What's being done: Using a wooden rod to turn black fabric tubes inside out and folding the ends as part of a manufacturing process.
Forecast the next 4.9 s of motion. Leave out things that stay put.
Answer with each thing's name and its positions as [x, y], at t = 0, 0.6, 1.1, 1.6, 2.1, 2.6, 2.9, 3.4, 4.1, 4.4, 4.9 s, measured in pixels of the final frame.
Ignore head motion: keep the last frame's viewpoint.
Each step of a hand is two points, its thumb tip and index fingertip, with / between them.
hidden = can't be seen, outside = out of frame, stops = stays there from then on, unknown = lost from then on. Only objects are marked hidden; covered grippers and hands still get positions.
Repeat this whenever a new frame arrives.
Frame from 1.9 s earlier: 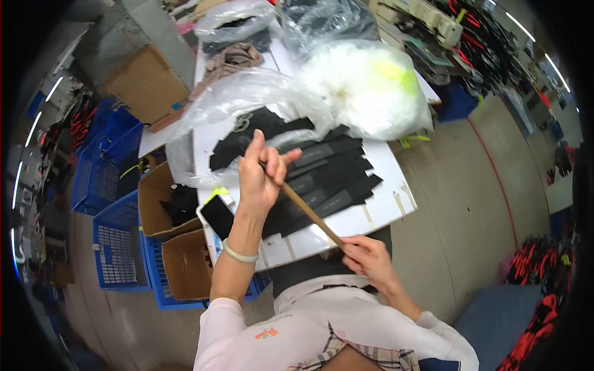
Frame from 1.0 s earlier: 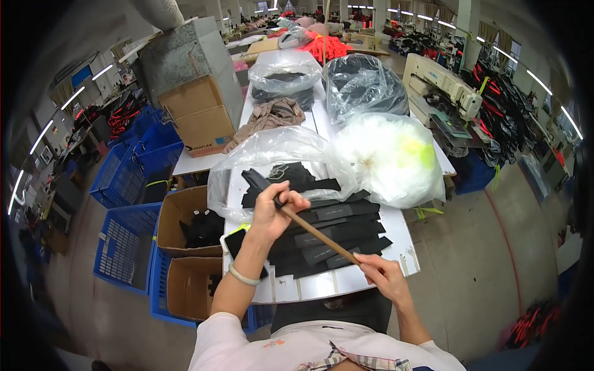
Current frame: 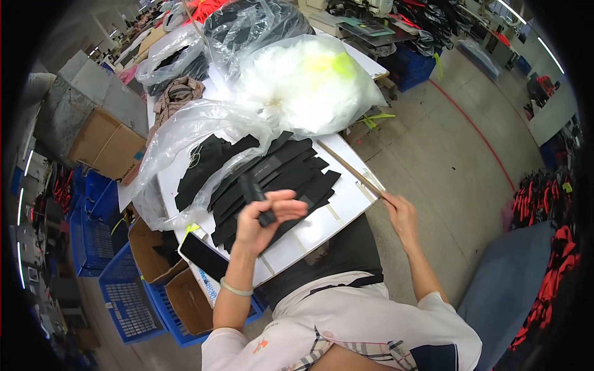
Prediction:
wooden rod: [351, 170] [336, 167] stops
short black fabric tube: [255, 198] [301, 221] [276, 244] [248, 259] [193, 208] [253, 222] [258, 237] [259, 236] [398, 212] [407, 213] [391, 220]
long black fabric strip: [213, 167] [213, 167] [213, 167] [215, 168] [181, 154] [296, 229] [308, 234] [273, 243] [387, 289] [403, 255] hidden
left hand: [269, 203]/[294, 194] [309, 229]/[331, 237] [273, 224]/[292, 223] [242, 248]/[256, 240] [196, 204]/[199, 196] [269, 220]/[275, 199] [256, 216]/[265, 215] [243, 215]/[256, 211] [410, 199]/[411, 203] [424, 213]/[416, 224] [413, 191]/[406, 203]
right hand: [389, 202]/[385, 194] [292, 198]/[292, 199] [261, 218]/[266, 221] [197, 200]/[192, 195] [195, 137]/[198, 134] [285, 227]/[286, 218] [293, 233]/[292, 221] [286, 246]/[288, 241] [391, 257]/[398, 248] [388, 260]/[396, 249] [382, 241]/[386, 227]

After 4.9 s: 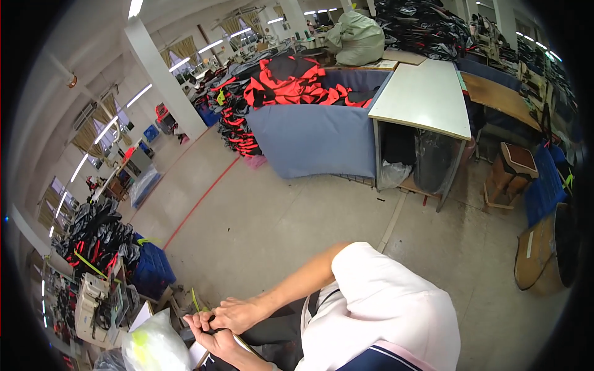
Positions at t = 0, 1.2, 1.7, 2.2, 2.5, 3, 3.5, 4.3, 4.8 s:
short black fabric tube: [209, 327] outside outside [174, 363] [161, 349] [195, 370] outside outside outside
long black fabric strip: hidden outside outside [176, 352] [164, 345] [196, 362] [188, 370] outside outside
left hand: [184, 316]/[191, 321] outside outside [219, 357]/[219, 367] [216, 335]/[219, 341] outside [236, 362]/[244, 369] outside outside
right hand: [229, 329]/[218, 328] outside outside [208, 356]/[199, 351] [195, 345]/[192, 346] [233, 358]/[225, 363] [192, 359]/[192, 363] outside outside

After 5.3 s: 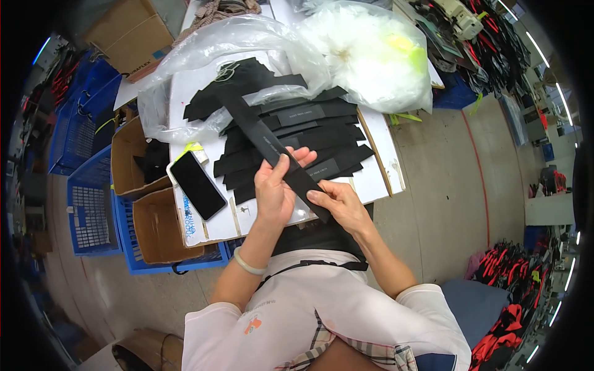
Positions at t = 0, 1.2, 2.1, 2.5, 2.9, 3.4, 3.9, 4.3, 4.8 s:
short black fabric tube: [269, 144] [247, 148] [247, 148] [247, 148] [247, 148] hidden hidden hidden hidden
long black fabric strip: [274, 151] [252, 146] [252, 146] [252, 146] [252, 146] [252, 146] [252, 146] hidden hidden
short black fabric tube: hidden hidden [213, 108] [200, 86] [272, 117] [308, 134] [318, 129] [315, 132] [329, 138]
left hand: [285, 156]/[291, 150] [282, 145]/[310, 164] [218, 98]/[214, 94] [194, 79]/[188, 86] [252, 111]/[254, 115] [300, 134]/[297, 128] [311, 131]/[310, 122] [310, 143]/[288, 120] [325, 141]/[327, 135]
right hand: [310, 196]/[317, 206] [271, 95]/[272, 90] [230, 116]/[225, 105] [231, 112]/[230, 103] [291, 142]/[295, 116] [335, 158]/[337, 130] [347, 145]/[347, 126] [356, 142]/[352, 133] [346, 138]/[345, 130]

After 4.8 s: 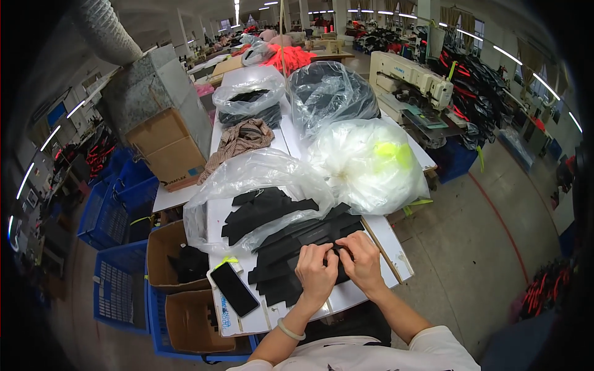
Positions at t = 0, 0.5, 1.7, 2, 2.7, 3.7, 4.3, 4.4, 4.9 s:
short black fabric tube: [334, 250] [318, 270] [294, 255] [293, 250] [293, 262] [311, 267] [312, 278] [314, 275] [317, 269]
left hand: [331, 252]/[332, 248] [311, 264]/[312, 261] [297, 265]/[297, 269] [303, 263]/[302, 269] [297, 269]/[293, 276] [302, 270]/[303, 261] [303, 276]/[303, 274] [308, 276]/[310, 276] [308, 276]/[314, 265]
right hand: [346, 247]/[344, 242] [320, 261]/[330, 268] [307, 265]/[303, 253] [311, 261]/[309, 247] [305, 275]/[300, 250] [316, 264]/[313, 257] [317, 276]/[316, 266] [317, 276]/[317, 266] [328, 267]/[330, 257]

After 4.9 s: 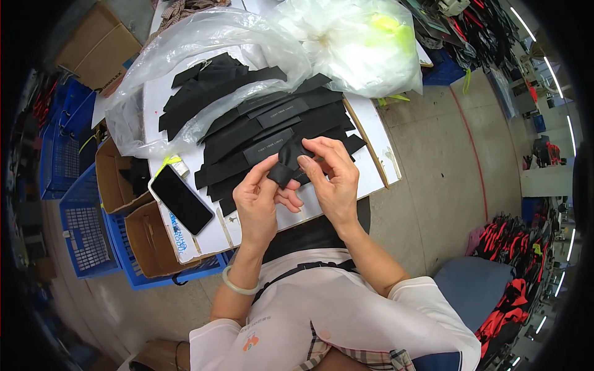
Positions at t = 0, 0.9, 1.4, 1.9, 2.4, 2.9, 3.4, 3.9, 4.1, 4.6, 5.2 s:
short black fabric tube: [288, 162] [290, 164] [293, 164] [291, 165] [286, 178] [272, 186] [261, 165] [246, 164] [253, 169] [246, 161] [251, 167]
left hand: [275, 174]/[283, 157] [280, 176]/[283, 158] [283, 176]/[286, 157] [277, 177]/[284, 159] [258, 172]/[272, 154] [261, 163]/[275, 147] [260, 140]/[273, 142] [231, 134]/[244, 158] [236, 139]/[250, 159] [224, 135]/[244, 150] [229, 141]/[244, 138]
right hand: [304, 161]/[307, 145] [306, 153]/[313, 151] [306, 153]/[312, 148] [304, 160]/[303, 156] [300, 180]/[290, 192] [274, 201]/[271, 210] [272, 181]/[269, 179] [256, 179]/[258, 183] [258, 179]/[262, 185] [253, 162]/[266, 169] [257, 164]/[267, 176]

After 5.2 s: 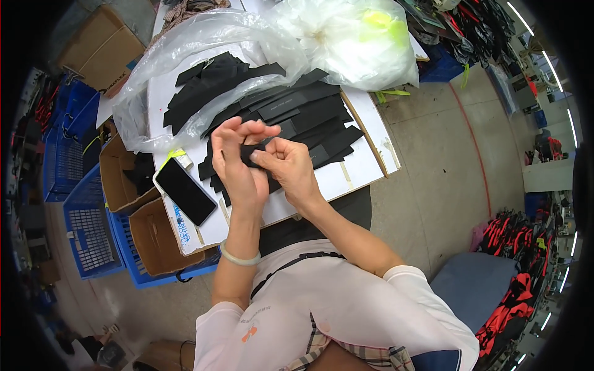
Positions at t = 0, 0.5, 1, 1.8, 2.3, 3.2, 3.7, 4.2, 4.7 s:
wooden rod: [366, 133] [366, 133] [366, 133] [366, 133] [366, 133] [366, 133] [387, 162] [305, 172] [269, 161]
short black fabric tube: [251, 155] [240, 162] [230, 161] [250, 148] [250, 148] [230, 147] [246, 130] [224, 130] [208, 126]
left hand: [231, 129]/[244, 127] [215, 136]/[239, 142] [209, 131]/[226, 150] [235, 127]/[265, 132] [255, 126]/[273, 136] [223, 119]/[227, 138] [238, 108]/[248, 115] [223, 107]/[231, 127] [208, 93]/[218, 126]
right hand: [257, 152]/[267, 163] [249, 159]/[251, 165] [247, 176]/[245, 168] [262, 154]/[258, 145] [268, 168]/[252, 150] [293, 175]/[288, 155] [409, 213]/[409, 214] [376, 213]/[372, 207] [331, 205]/[331, 208]

